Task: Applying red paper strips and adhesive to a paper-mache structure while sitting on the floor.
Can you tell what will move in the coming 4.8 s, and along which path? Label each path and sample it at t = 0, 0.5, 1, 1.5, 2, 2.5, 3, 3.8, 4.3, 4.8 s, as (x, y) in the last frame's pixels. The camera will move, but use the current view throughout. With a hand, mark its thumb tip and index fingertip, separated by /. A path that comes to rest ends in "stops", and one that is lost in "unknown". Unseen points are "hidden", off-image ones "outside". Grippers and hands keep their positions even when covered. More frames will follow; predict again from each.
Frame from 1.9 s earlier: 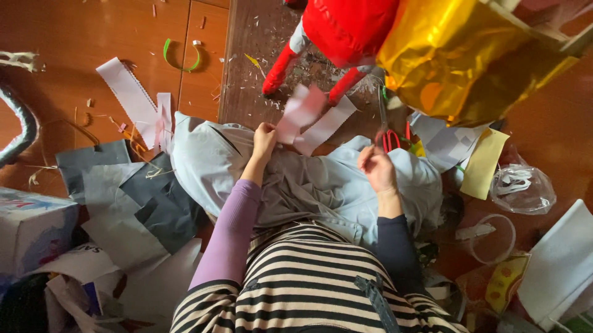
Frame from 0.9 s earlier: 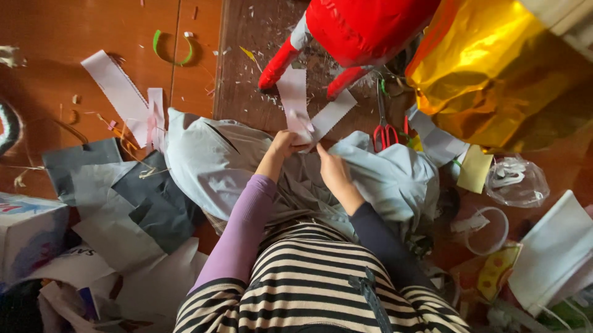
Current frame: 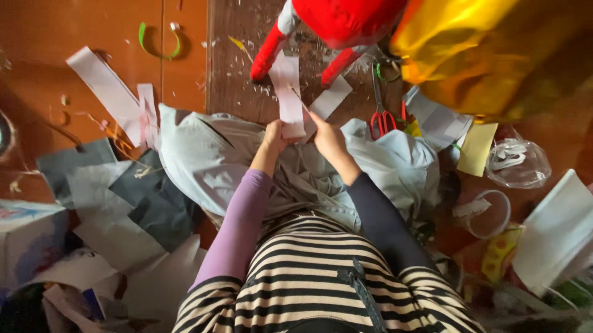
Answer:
red paper-mache horse: (357, 20) (357, 20) (357, 20) (357, 20) (357, 20) outside outside outside outside hidden
thin glue brush: (301, 102) (325, 99) (420, 69) (460, 106) (460, 106) (460, 106) (460, 106) (460, 106) (460, 106) hidden
red paper strip with white back: (289, 100) (292, 99) (301, 104) (342, 121) (367, 49) outside outside hidden outside hidden
left hand: (286, 120)/(297, 119) (289, 120)/(297, 118) (296, 123)/(303, 99) (301, 134)/(308, 117) (313, 26)/outside outside outside outside outside unknown
right hand: (321, 127)/(311, 109) (332, 122)/(332, 105) (412, 86)/(423, 71) (381, 92)/(346, 89) (429, 53)/(409, 11) outside outside unknown

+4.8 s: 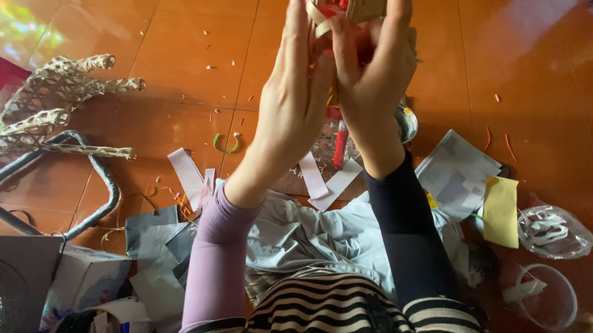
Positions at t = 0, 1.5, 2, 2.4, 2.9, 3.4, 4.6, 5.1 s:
red paper-mache horse: (332, 37) (322, 69) (323, 70) (327, 72) (326, 71) (329, 72) (379, 57) (317, 114)
left hand: (323, 59)/(292, 4) (300, 18)/outside (262, 61)/(245, 36) (318, 103)/(321, 80) (325, 99)/(330, 75) (331, 98)/(350, 87) (257, 189)/(253, 184) (313, 192)/(312, 189)

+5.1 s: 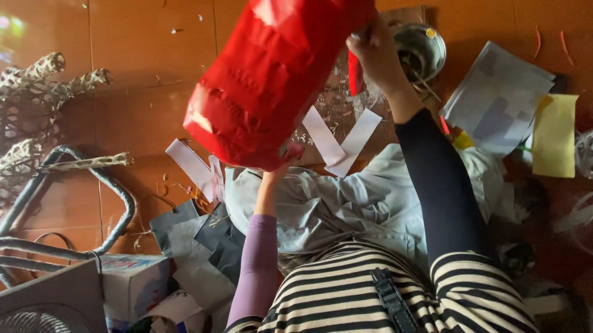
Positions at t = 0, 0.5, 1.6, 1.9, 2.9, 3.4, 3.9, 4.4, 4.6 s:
red paper-mache horse: (273, 74) (271, 63) (237, 89) stops
thin glue brush: (426, 86) (426, 86) (397, 44) (397, 46) (317, 116) (330, 171) (338, 170) (338, 141) (324, 113)
left hand: (298, 154)/(296, 150) (294, 155)/(296, 150) (311, 145)/(309, 141) (308, 144)/(307, 140) (316, 150)/(320, 148) (315, 149)/(324, 148) (310, 145)/(319, 141) (314, 150)/(325, 147) (317, 149)/(328, 146)
right hand: (349, 39)/(347, 15) (334, 65)/(355, 40) (384, 77)/(384, 68) (405, 58)/(402, 57) (336, 132)/(324, 121) (349, 182)/(342, 171) (355, 186)/(351, 178) (360, 166)/(356, 156) (344, 136)/(338, 124)

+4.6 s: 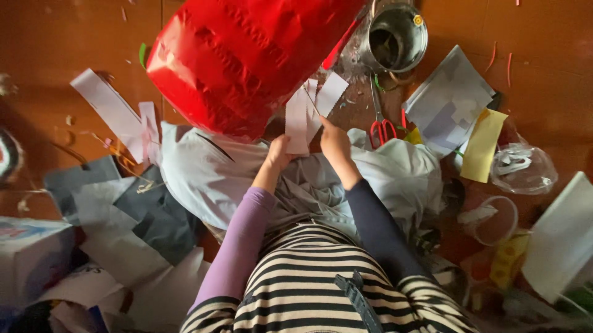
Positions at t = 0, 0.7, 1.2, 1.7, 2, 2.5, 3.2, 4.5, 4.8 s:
red paper-mache horse: (252, 56) (252, 56) (252, 56) (252, 56) (252, 56) (252, 56) outside (307, 27) (315, 34)
thin glue brush: (313, 104) (319, 103) (392, 92) (386, 78) stops
red paper strip with white back: (296, 122) (300, 121) (296, 134) (303, 160) (309, 173) (345, 139) outside (349, 1) (355, 10)
left hand: (289, 133)/(300, 132) (292, 139)/(303, 138) (289, 151)/(298, 149) (287, 153)/(287, 148) (312, 165)/(310, 155) (269, 113)/(273, 110) outside outside outside
right hand: (325, 130)/(321, 116) (333, 127)/(329, 113) (390, 116)/(394, 106) (310, 149)/(307, 146) (317, 155)/(310, 147) (380, 124)/(380, 117) outside (405, 19)/outside (395, 21)/outside

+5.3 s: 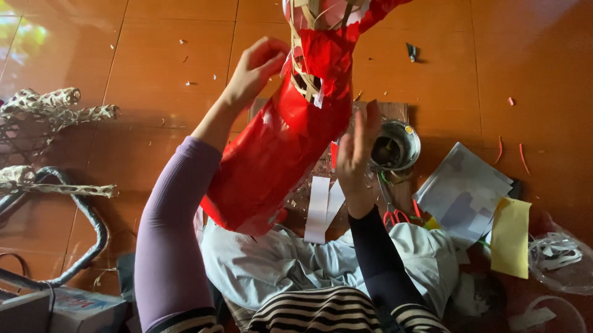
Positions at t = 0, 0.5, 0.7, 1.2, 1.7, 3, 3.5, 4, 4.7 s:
red paper-mache horse: (287, 134) (290, 135) (289, 133) (267, 129) stops
small red paper piece: hidden hidden hidden (429, 199) (420, 209) (433, 189) (432, 188) (436, 193) (459, 185)
left hand: (283, 58)/(289, 52) (280, 67)/(298, 80) (284, 70)/(289, 78) (291, 212)/(304, 197) (306, 238)/(314, 224) (323, 250)/(330, 236) (322, 249)/(327, 235) (318, 254)/(317, 239) (307, 247)/(304, 239)
right hand: (349, 128)/(360, 107) (336, 135)/(351, 110) (340, 134)/(358, 110) (347, 204)/(348, 200) (420, 215)/(424, 216) (446, 211)/(443, 207) (447, 201)/(449, 202) (426, 197)/(432, 198) (441, 196)/(443, 196)

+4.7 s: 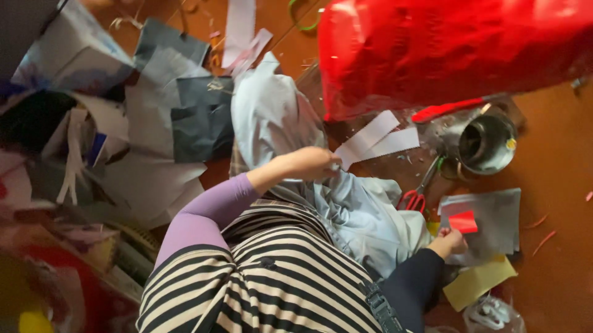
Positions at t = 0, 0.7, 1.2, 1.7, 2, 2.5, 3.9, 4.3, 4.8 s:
stack of long serrated paper strips: (240, 28) (240, 28) (223, 15) outside outside (289, 171) (326, 220) (384, 220) (389, 218)
left hand: (337, 175)/(339, 164) (229, 36)/(227, 31) (224, 34)/(221, 33) outside outside (300, 155)/(307, 142) (304, 159)/(315, 153) (337, 154)/(347, 142) (349, 145)/(354, 135)
right hand: (455, 227)/(456, 228) (455, 233)/(460, 232) (438, 228)/(437, 229) (439, 222)/(439, 223) (443, 213)/(442, 213) (310, 174)/(312, 165) (316, 193)/(318, 182) (319, 177)/(324, 162) (332, 168)/(331, 165)

